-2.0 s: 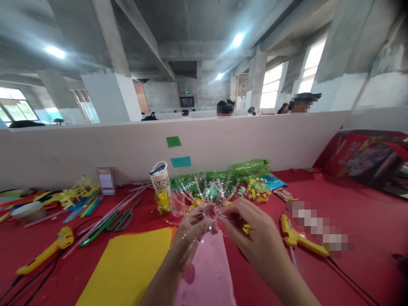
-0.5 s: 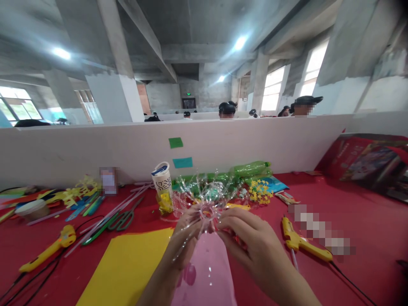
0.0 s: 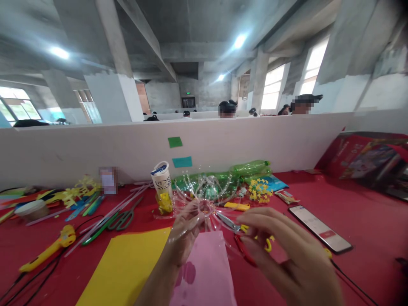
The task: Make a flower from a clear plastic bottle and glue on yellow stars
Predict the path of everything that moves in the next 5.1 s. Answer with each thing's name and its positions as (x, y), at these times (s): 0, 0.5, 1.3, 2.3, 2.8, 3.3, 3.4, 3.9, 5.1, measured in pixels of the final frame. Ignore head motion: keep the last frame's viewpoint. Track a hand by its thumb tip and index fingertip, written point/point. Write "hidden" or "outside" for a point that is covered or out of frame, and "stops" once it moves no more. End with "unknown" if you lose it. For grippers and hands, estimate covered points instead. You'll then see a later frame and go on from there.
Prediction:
clear plastic bottle flower: (205, 208) (210, 209) (211, 212) (211, 213) (211, 211) (212, 214) (210, 212) (197, 208) (179, 228)
left hand: (205, 214)/(205, 200) (209, 215)/(213, 209) (211, 219)/(214, 205) (212, 220)/(213, 202) (212, 219)/(212, 203) (214, 222)/(212, 205) (211, 220)/(209, 201) (201, 214)/(199, 202) (182, 235)/(179, 226)
right hand: (249, 235)/(241, 224) (237, 224)/(224, 219) (237, 210)/(235, 211) (237, 213)/(234, 203) (239, 209)/(237, 195) (227, 215)/(233, 194) (227, 215)/(234, 193) (251, 208)/(250, 200) (248, 234)/(248, 231)

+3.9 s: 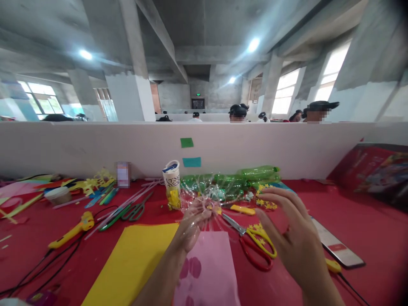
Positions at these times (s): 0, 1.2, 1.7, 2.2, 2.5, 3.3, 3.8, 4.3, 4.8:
clear plastic bottle flower: (208, 205) (190, 223) (193, 223) (196, 225) (199, 224) (184, 221) (184, 225) (186, 225) (187, 226)
scissors with red and yellow handles: (243, 232) (248, 230) (262, 229) (258, 219) (252, 211) (243, 257) (237, 272) (239, 264) (241, 263)
left hand: (212, 211)/(210, 200) (192, 230)/(189, 221) (196, 231)/(193, 221) (200, 232)/(198, 223) (202, 232)/(200, 223) (188, 227)/(183, 217) (185, 230)/(182, 219) (189, 231)/(184, 221) (189, 231)/(188, 222)
right hand: (262, 209)/(261, 202) (253, 237)/(253, 234) (259, 239)/(255, 236) (254, 223)/(252, 220) (252, 219)/(250, 214) (241, 280)/(248, 279) (237, 296)/(243, 298) (239, 282)/(246, 290) (240, 280)/(251, 288)

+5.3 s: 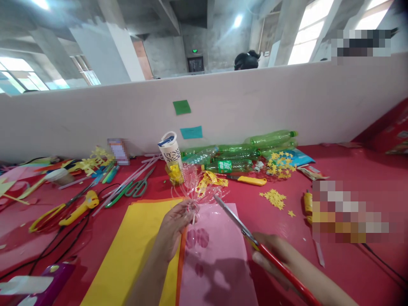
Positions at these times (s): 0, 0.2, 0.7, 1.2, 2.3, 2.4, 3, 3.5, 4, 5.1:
left hand: (194, 212)/(193, 201) (195, 212)/(193, 202) (195, 212)/(194, 202) (195, 211)/(193, 201) (192, 208)/(187, 199) (193, 209)/(188, 198) (191, 208)/(185, 198) (190, 209)/(190, 200) (192, 211)/(195, 204) (187, 211)/(191, 204)
right hand: (249, 257)/(264, 267) (250, 255)/(266, 267) (250, 254)/(271, 266) (250, 251)/(269, 263) (249, 255)/(263, 270) (249, 255)/(262, 270) (253, 244)/(267, 260) (256, 258)/(271, 266) (255, 256)/(273, 265) (254, 263)/(264, 268)

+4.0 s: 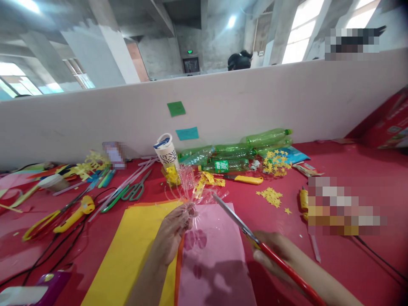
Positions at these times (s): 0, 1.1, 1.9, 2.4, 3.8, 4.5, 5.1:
clear plastic bottle flower: (191, 209) (188, 211) (187, 213) stops
scissors with red and yellow handles: (252, 236) (249, 241) (249, 241) (250, 244) (248, 245) stops
left hand: (189, 212)/(191, 205) (183, 213)/(187, 206) (183, 211)/(186, 207) (183, 210)/(184, 212) (181, 206)/(185, 214) (184, 208)/(187, 214) (186, 207)/(188, 215)
right hand: (250, 255)/(268, 264) (250, 262)/(261, 267) (249, 261)/(265, 271) (253, 264)/(260, 269) (247, 266)/(258, 275) (245, 258)/(257, 270) (242, 259)/(259, 271)

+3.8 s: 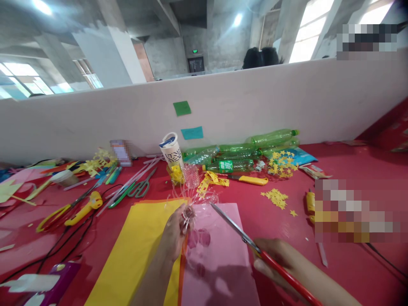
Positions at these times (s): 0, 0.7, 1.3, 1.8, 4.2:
scissors with red and yellow handles: (252, 246) (250, 242) (251, 243) (254, 241) (252, 266)
right hand: (252, 266)/(263, 276) (250, 259)/(262, 271) (247, 259)/(264, 272) (255, 264)/(263, 266) (271, 286)/(261, 286)

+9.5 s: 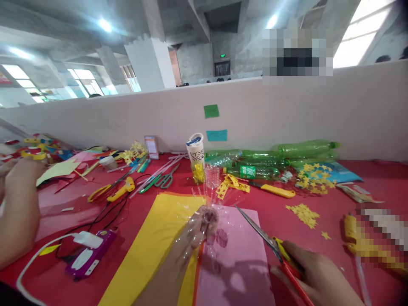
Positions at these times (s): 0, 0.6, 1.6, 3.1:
clear plastic bottle flower: (210, 217) (210, 210) (213, 207) (213, 207)
scissors with red and yellow handles: (274, 246) (276, 236) (271, 247) (270, 245)
left hand: (212, 206)/(213, 213) (210, 203)/(212, 205) stops
right hand: (273, 264)/(287, 271) (279, 247)/(287, 255) (271, 264)/(286, 272) (268, 262)/(289, 275)

